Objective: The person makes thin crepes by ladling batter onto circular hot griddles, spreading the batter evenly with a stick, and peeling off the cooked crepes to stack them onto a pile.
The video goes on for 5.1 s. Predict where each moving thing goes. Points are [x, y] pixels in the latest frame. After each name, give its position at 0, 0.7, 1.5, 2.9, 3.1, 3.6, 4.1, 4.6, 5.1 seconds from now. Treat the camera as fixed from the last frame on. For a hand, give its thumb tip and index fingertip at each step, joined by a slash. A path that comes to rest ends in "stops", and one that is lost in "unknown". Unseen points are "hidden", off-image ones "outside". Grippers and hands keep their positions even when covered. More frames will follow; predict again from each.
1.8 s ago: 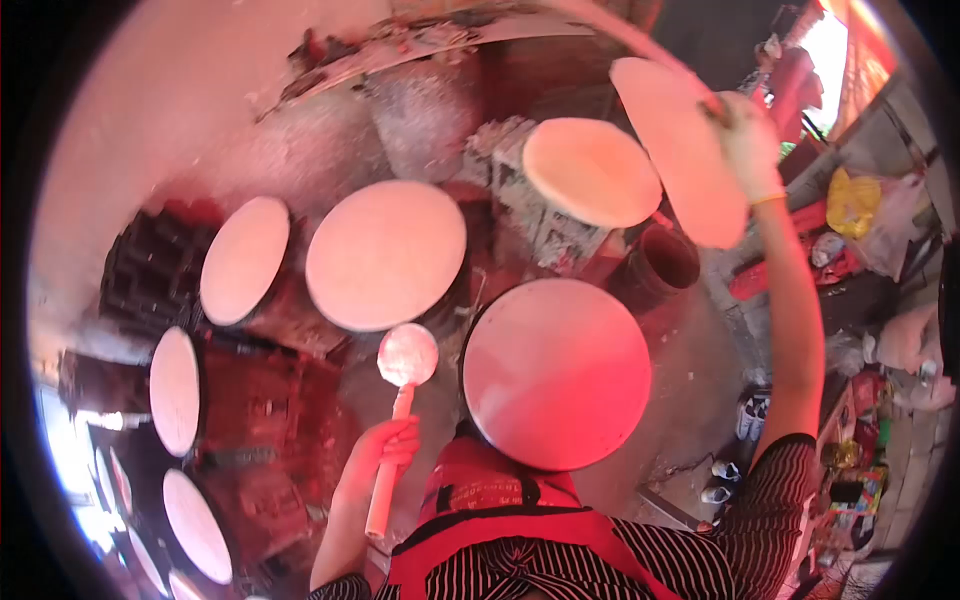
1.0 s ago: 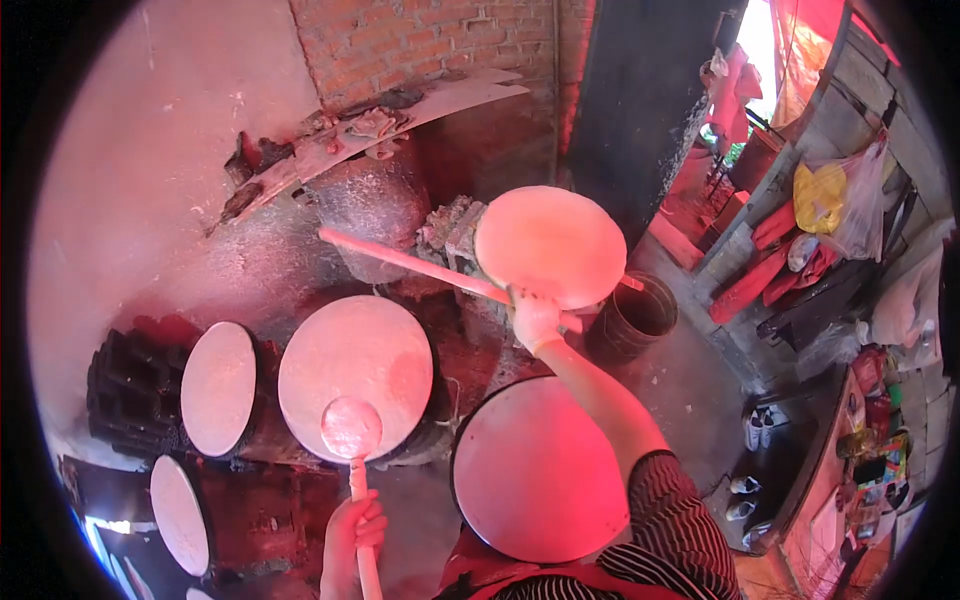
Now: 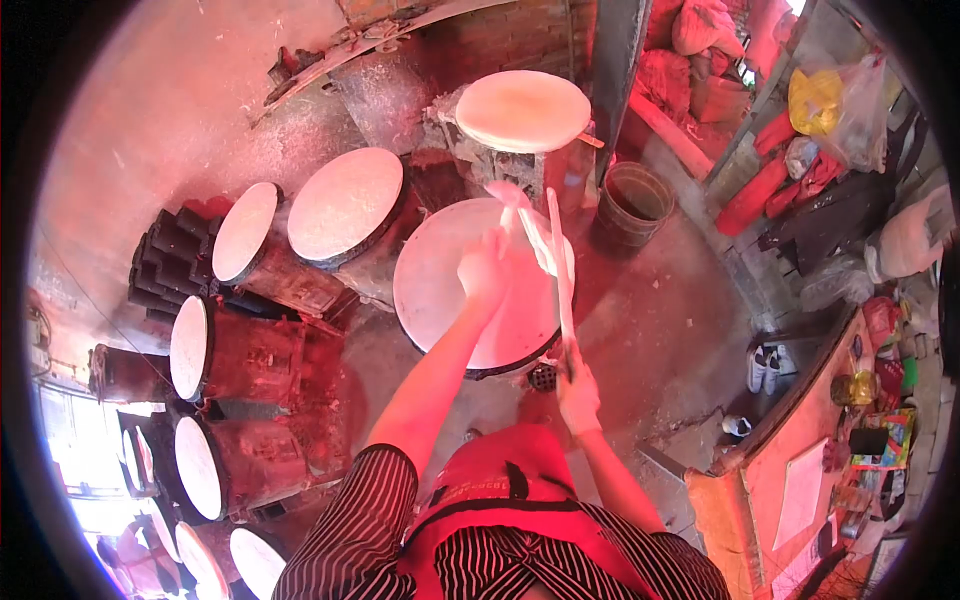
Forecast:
metal ladle with white handle: [502, 229] [339, 402] [379, 468] [438, 506] [432, 504] [372, 465] [304, 515] [319, 503] [321, 518]
long flat wooden spreading stick: [562, 288] [479, 275] [526, 314] [510, 258] [493, 305] [526, 381] [368, 306] [448, 395] [412, 384]
left hand: [503, 246]/[497, 240] [348, 400]/[357, 407] [374, 451]/[393, 460] [426, 493]/[446, 492] [422, 492]/[442, 493] [373, 459]/[389, 466] [314, 515]/[324, 519] [324, 504]/[334, 510] [327, 517]/[338, 520]
right hand: [560, 360]/[573, 335] [472, 294]/[487, 277] [523, 331]/[529, 312] [555, 275]/[535, 265] [565, 307]/[549, 302] [578, 433]/[567, 419] [355, 332]/[357, 328] [435, 412]/[436, 410] [400, 399]/[407, 385]

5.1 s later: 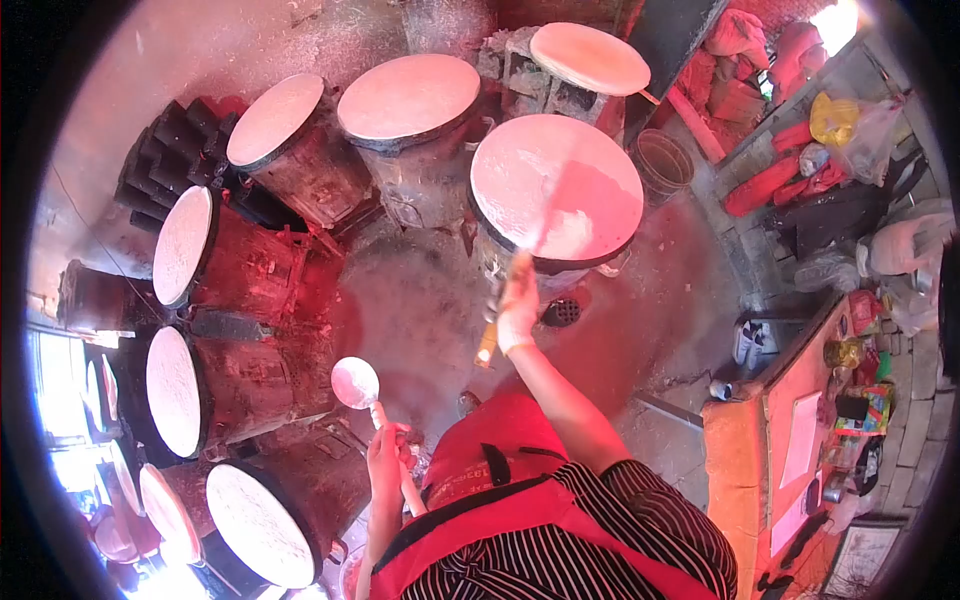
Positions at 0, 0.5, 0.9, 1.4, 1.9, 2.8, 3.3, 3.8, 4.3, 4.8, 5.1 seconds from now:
metal ladle with white handle: [381, 421] [422, 403] [482, 375] [559, 348] [572, 344] [530, 345] [543, 351] [555, 355] [551, 338] [552, 324] [564, 290]
long flat wooden spreading stick: [528, 247] [600, 247] [631, 235] [645, 234] [662, 205] [608, 216] [635, 200] [612, 222] [632, 247] [651, 253] [615, 242]
left hand: [389, 419]/[404, 423] [431, 402]/[446, 408] [493, 373]/[507, 379] [567, 346]/[580, 352] [580, 340]/[593, 343] [541, 355]/[543, 358] [555, 363]/[557, 364] [565, 363]/[567, 365] [562, 350]/[562, 352] [562, 334]/[559, 341] [574, 298]/[571, 306]
right hand: [515, 260]/[515, 252] [594, 273]/[583, 269] [643, 267]/[634, 286] [669, 269]/[659, 270] [674, 226]/[663, 227] [615, 244]/[616, 231] [645, 233]/[643, 219] [658, 253]/[651, 237] [665, 300]/[662, 276] [669, 285]/[657, 275] [639, 293]/[638, 276]

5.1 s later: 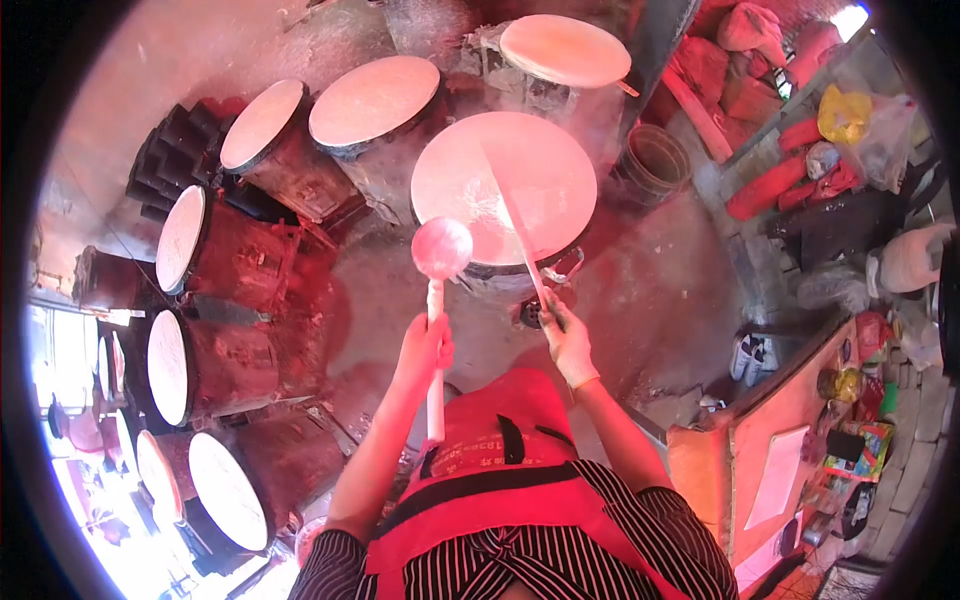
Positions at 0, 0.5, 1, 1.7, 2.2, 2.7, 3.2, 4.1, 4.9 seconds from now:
metal ladle with white handle: [437, 303] [477, 253] [410, 239] [238, 336] [163, 346] [149, 337] [143, 371] [201, 524] [336, 579]
long flat wooden spreading stick: [526, 250] [527, 260] [497, 285] [306, 205] [145, 299] [127, 309] [71, 256] [124, 431] [236, 573]
thin round crepe: [182, 238] [182, 238] [182, 238] [182, 238] [182, 238] [173, 236] [118, 247] [154, 477] [160, 479]
left hand: [445, 312]/[445, 319] [487, 248]/[489, 256] [420, 253]/[434, 250] [244, 335]/[245, 341] [165, 340]/[167, 341] [150, 334]/[151, 332] [142, 367]/[144, 366] [200, 522]/[201, 519] [332, 578]/[332, 574]
right hand: [549, 307]/[555, 288] [553, 306]/[546, 289] [557, 339]/[556, 318] [323, 242]/[323, 231] [171, 273]/[168, 263] [145, 266]/[148, 264] [94, 271]/[97, 271] [134, 446]/[136, 446] [211, 562]/[220, 559]

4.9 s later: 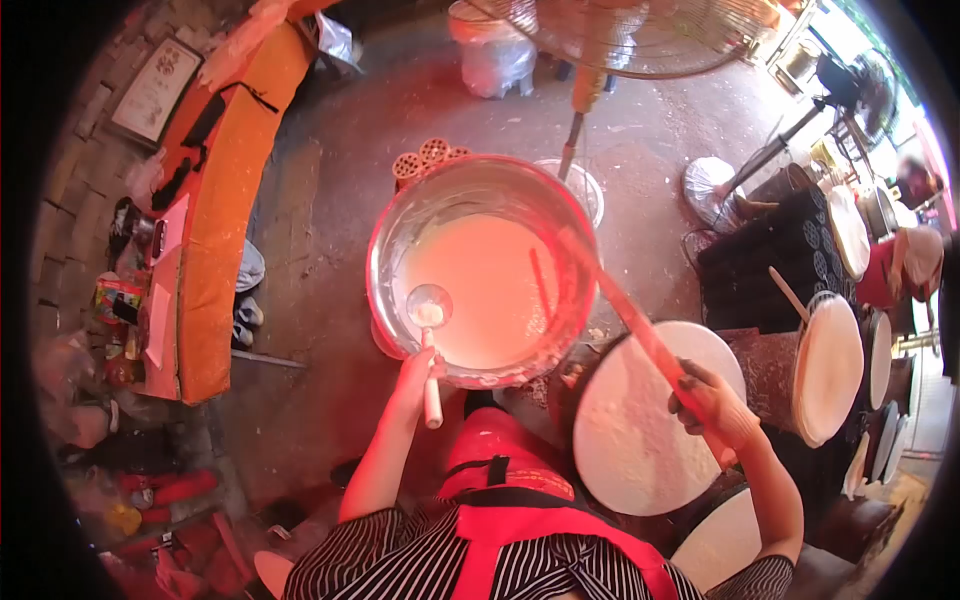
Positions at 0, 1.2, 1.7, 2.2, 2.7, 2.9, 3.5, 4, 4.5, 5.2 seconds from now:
metal ladle with white handle: [429, 343] [483, 305] [421, 271] [492, 272] [464, 234] [498, 263] [268, 216] [335, 356] outside outside
long flat wooden spreading stick: [642, 333] [543, 349] [453, 268] [535, 318] [517, 297] [517, 304] [475, 331] [480, 434] outside outside
left hand: [434, 346]/[436, 350] [483, 305]/[480, 312] [428, 258]/[425, 252] [490, 272]/[486, 273] [467, 233]/[466, 228] [500, 271]/[501, 267] [284, 238]/[292, 238] [350, 369]/[344, 374] outside outside
right hand: [691, 368]/[677, 358] [577, 436]/[579, 418] [494, 291]/[490, 276] [541, 397]/[553, 378] [523, 344]/[527, 338] [524, 362]/[530, 349] [521, 455]/[528, 426] [519, 533]/[517, 517] outside outside

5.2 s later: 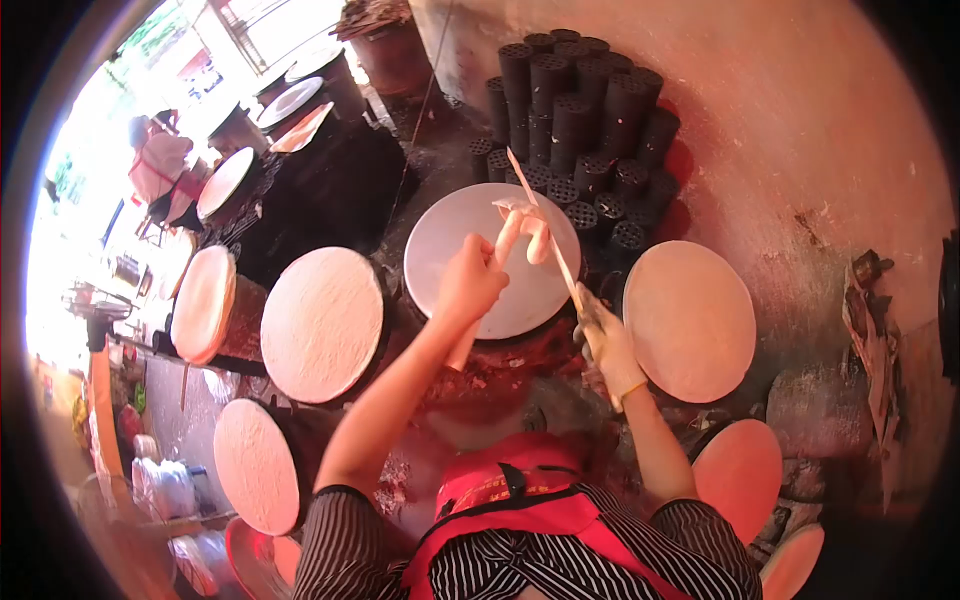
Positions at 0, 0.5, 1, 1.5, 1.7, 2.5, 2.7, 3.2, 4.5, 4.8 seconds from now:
metal ladle with white handle: [498, 255] [483, 190] [264, 279] [247, 535] [269, 486] [314, 403] [368, 401] [391, 422] [337, 451] [310, 500]
long flat wooden spreading stick: [559, 262] [554, 262] [528, 267] [514, 280] [491, 247] [472, 258] [530, 235] [532, 216] [463, 321] [391, 307]
left hand: [500, 270]/[488, 253] [493, 188]/[487, 197] [282, 279]/[283, 313] [120, 526]/[135, 541] [118, 544]/[135, 549] [339, 398]/[350, 408] [394, 397]/[401, 402] [421, 415]/[426, 413] [360, 459]/[366, 456] [332, 504]/[340, 503]
right hand: [577, 314]/[577, 288] [546, 295]/[556, 279] [514, 280]/[515, 280] [503, 295]/[511, 287] [483, 256]/[482, 258] [515, 296]/[508, 282] [544, 264]/[540, 249] [563, 242]/[553, 236] [463, 362]/[455, 356] [384, 321]/[385, 315]

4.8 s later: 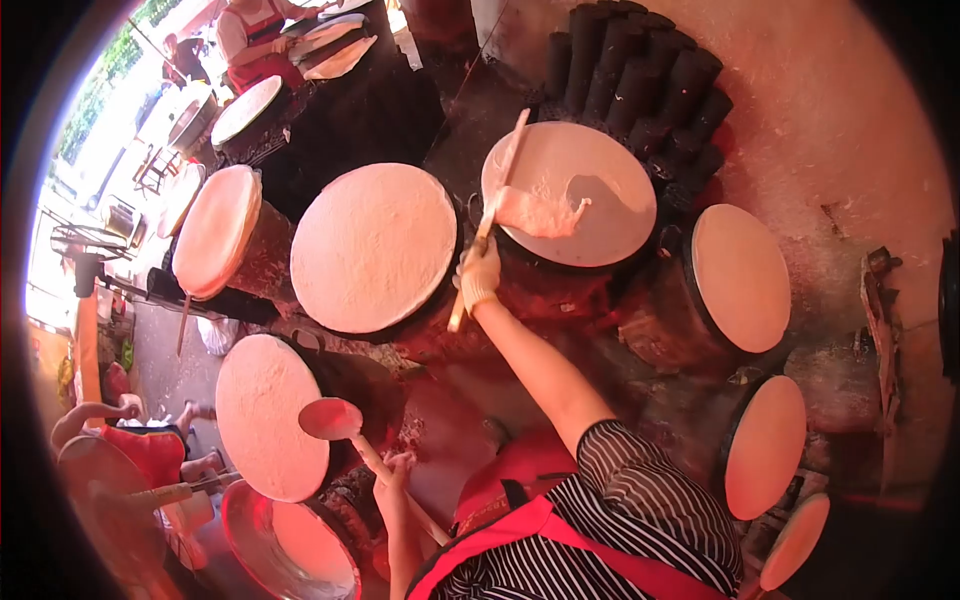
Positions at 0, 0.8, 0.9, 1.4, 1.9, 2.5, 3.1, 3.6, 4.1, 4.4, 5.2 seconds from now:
metal ladle with white handle: [367, 453] [429, 426] [455, 413] [523, 369] [520, 265] [537, 376] [560, 259] [588, 239] [469, 395] [422, 435] [329, 477]
long flat wooden spreading stick: [487, 217] [598, 272] [621, 258] [663, 226] [631, 233] [657, 235] [653, 258] [676, 223] [602, 292] [633, 304] [270, 348]
left hand: [399, 456]/[407, 453] [464, 425]/[467, 421] [489, 413]/[493, 412] [553, 366]/[552, 368] [531, 261]/[534, 271] [551, 381]/[546, 389] [574, 264]/[570, 275] [592, 245]/[599, 251] [484, 395]/[481, 403] [429, 436]/[434, 438] [333, 479]/[336, 466]
right hand: [478, 231]/[475, 227] [607, 301]/[598, 292] [630, 276]/[619, 274] [685, 253]/[673, 247] [628, 267]/[635, 248] [652, 252]/[654, 237] [670, 301]/[669, 284] [685, 250]/[674, 245] [631, 337]/[629, 321] [637, 358]/[646, 340] [317, 333]/[295, 305]

